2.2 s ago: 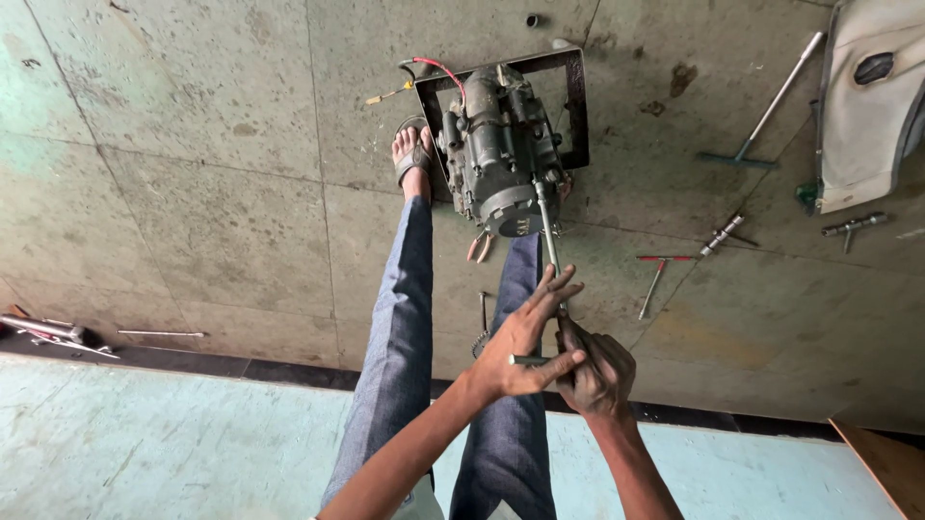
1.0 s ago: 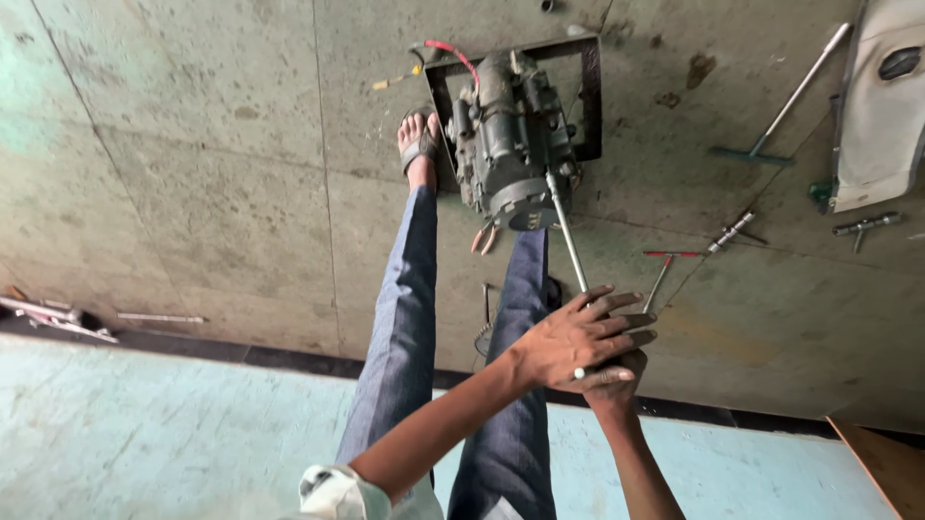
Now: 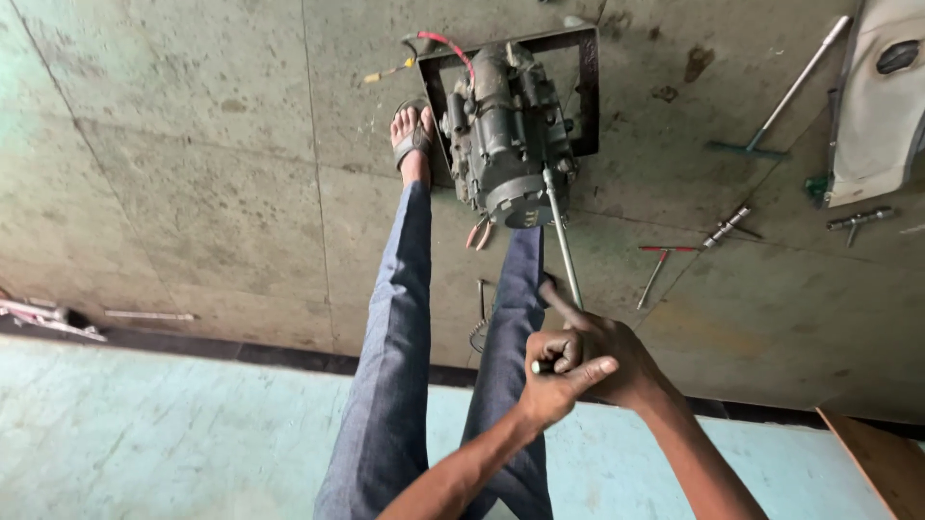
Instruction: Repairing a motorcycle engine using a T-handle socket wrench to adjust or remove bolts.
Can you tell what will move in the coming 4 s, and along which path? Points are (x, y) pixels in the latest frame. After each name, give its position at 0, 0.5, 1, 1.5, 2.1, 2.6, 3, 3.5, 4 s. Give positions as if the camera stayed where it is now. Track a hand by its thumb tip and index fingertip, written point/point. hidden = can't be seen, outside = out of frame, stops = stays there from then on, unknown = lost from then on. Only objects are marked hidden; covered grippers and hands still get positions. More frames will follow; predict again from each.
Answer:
long silver T-handle socket wrench: (569, 269) (560, 269) (555, 268) (548, 263) (548, 263) (549, 257) (553, 256) (588, 270) (580, 265)
left hand: (610, 362)/(559, 369) (614, 350)/(566, 367) (615, 343)/(566, 362) (616, 346)/(568, 362) (602, 384)/(607, 340) (603, 364)/(586, 347) (609, 386)/(605, 330) (633, 385)/(625, 308) (625, 378)/(613, 302)
right hand: (558, 369)/(564, 303) (550, 360)/(557, 353) (547, 358)/(561, 358) (539, 361)/(539, 354) (532, 354)/(539, 332) (531, 349)/(537, 338) (543, 337)/(549, 323) (587, 342)/(601, 328) (580, 337)/(596, 318)

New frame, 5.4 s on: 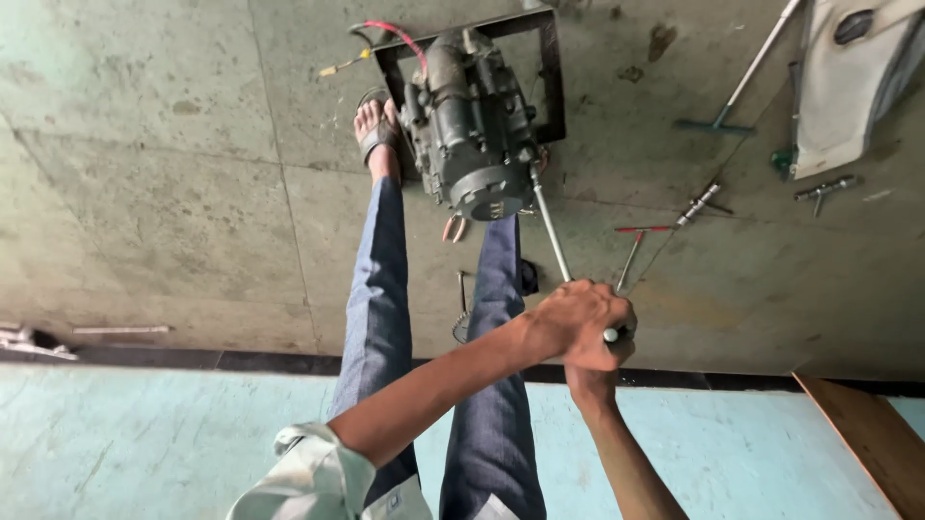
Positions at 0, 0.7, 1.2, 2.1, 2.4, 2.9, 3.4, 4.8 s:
long silver T-handle socket wrench: (561, 260) (558, 249) (528, 242) (535, 242) (544, 245) (545, 246) (533, 248) (537, 268)
left hand: (622, 344)/(620, 324) (592, 367)/(600, 296) (561, 354)/(555, 319) (573, 337)/(601, 259) (588, 338)/(617, 295) (618, 347)/(592, 331) (616, 357)/(564, 341) (529, 225)/(522, 226)
right hand: (574, 315)/(584, 302) (630, 347)/(625, 322) (520, 133)/(530, 132) (563, 352)/(561, 299) (540, 352)/(541, 318) (555, 322)/(550, 312) (540, 315)/(548, 300) (546, 304)/(551, 282)

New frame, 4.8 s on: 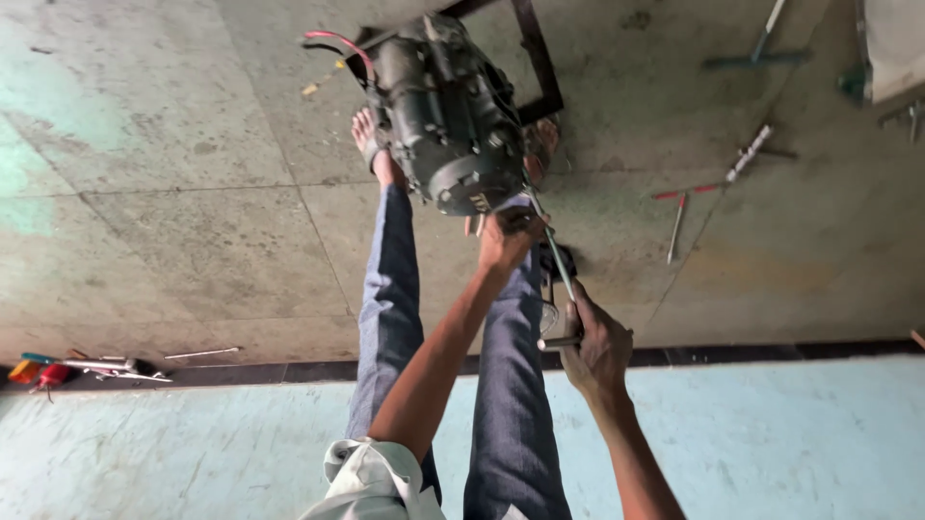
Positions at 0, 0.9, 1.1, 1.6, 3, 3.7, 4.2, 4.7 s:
long silver T-handle socket wrench: (559, 264) (499, 304) (483, 296) (472, 289) (467, 283) (460, 275) (462, 271) (518, 309)
left hand: (546, 218)/(541, 219) (486, 240)/(473, 228) (471, 236)/(456, 224) (459, 229)/(452, 219) (455, 225)/(451, 214) (442, 211)/(443, 198) (442, 211)/(441, 197) (501, 249)/(496, 230)
right hand: (570, 305)/(574, 280) (511, 368)/(514, 336) (485, 360)/(488, 330) (477, 352)/(481, 320) (466, 344)/(466, 319) (463, 343)/(475, 313) (460, 344)/(484, 310) (526, 376)/(532, 344)

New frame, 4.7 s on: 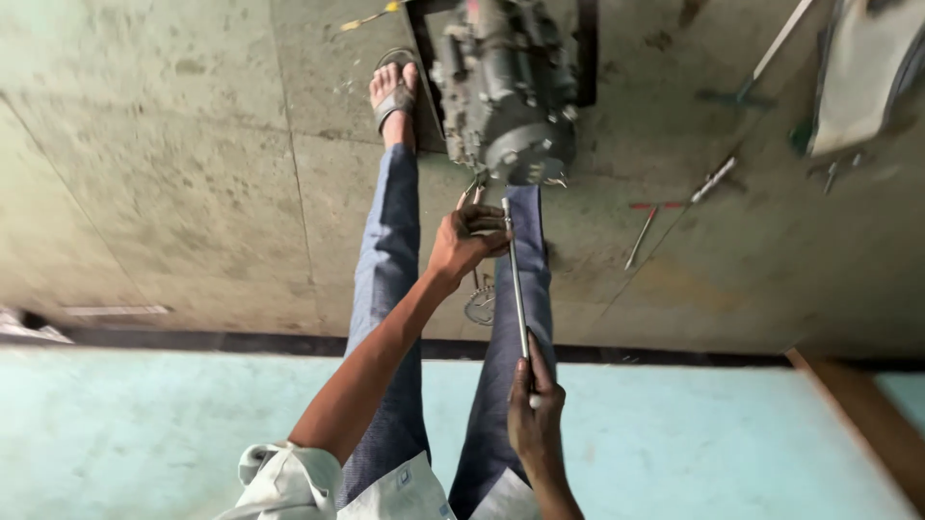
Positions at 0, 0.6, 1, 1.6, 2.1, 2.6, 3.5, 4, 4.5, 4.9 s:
long silver T-handle socket wrench: (517, 293) (545, 242) (559, 238) (571, 227) (528, 234) (487, 214) (457, 209) (428, 213) stops
left hand: (509, 232)/(503, 214) (538, 211)/(529, 201) (557, 201)/(544, 187) (564, 196)/(561, 187) (518, 204)/(518, 194) (484, 180)/(483, 162) (484, 204)/(455, 177) (439, 207)/(408, 184) (439, 200)/(412, 176) (442, 202)/(414, 178)
right hand: (521, 358)/(524, 329) (556, 312)/(562, 285) (567, 287)/(571, 263) (591, 268)/(575, 256) (547, 280)/(542, 260) (490, 277)/(490, 247) (471, 264)/(485, 265) (445, 262)/(442, 237) (437, 261)/(430, 240) (441, 255)/(431, 237)

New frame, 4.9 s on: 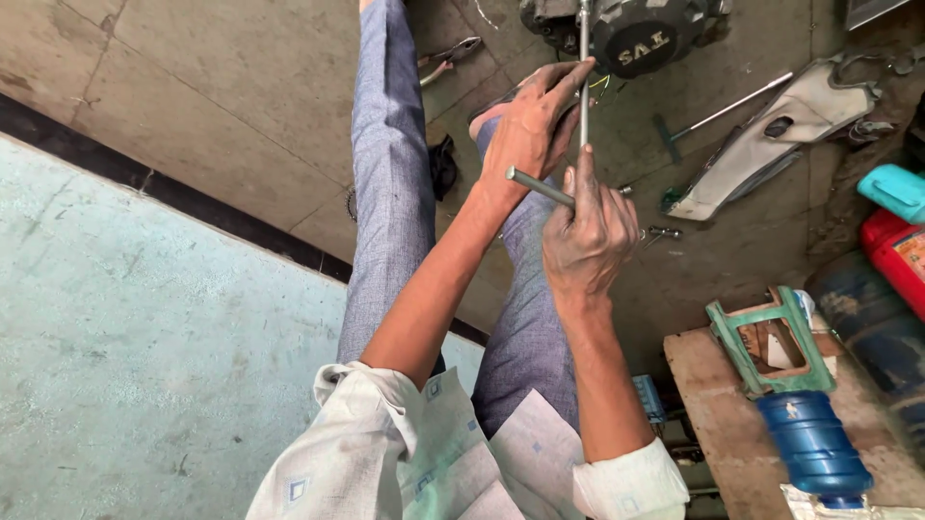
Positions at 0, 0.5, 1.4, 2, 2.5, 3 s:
long silver T-handle socket wrench: (584, 110) (591, 112) (590, 101) (589, 103) (584, 102) (575, 152)
left hand: (580, 109)/(592, 57) (585, 109)/(594, 57) (583, 106)/(591, 53) (584, 106)/(593, 51) (578, 109)/(595, 53) (568, 159)/(580, 138)
right hand: (573, 173)/(590, 145) (582, 174)/(598, 144) (584, 170)/(598, 140) (572, 167)/(595, 135) (556, 164)/(564, 134) (541, 241)/(537, 228)

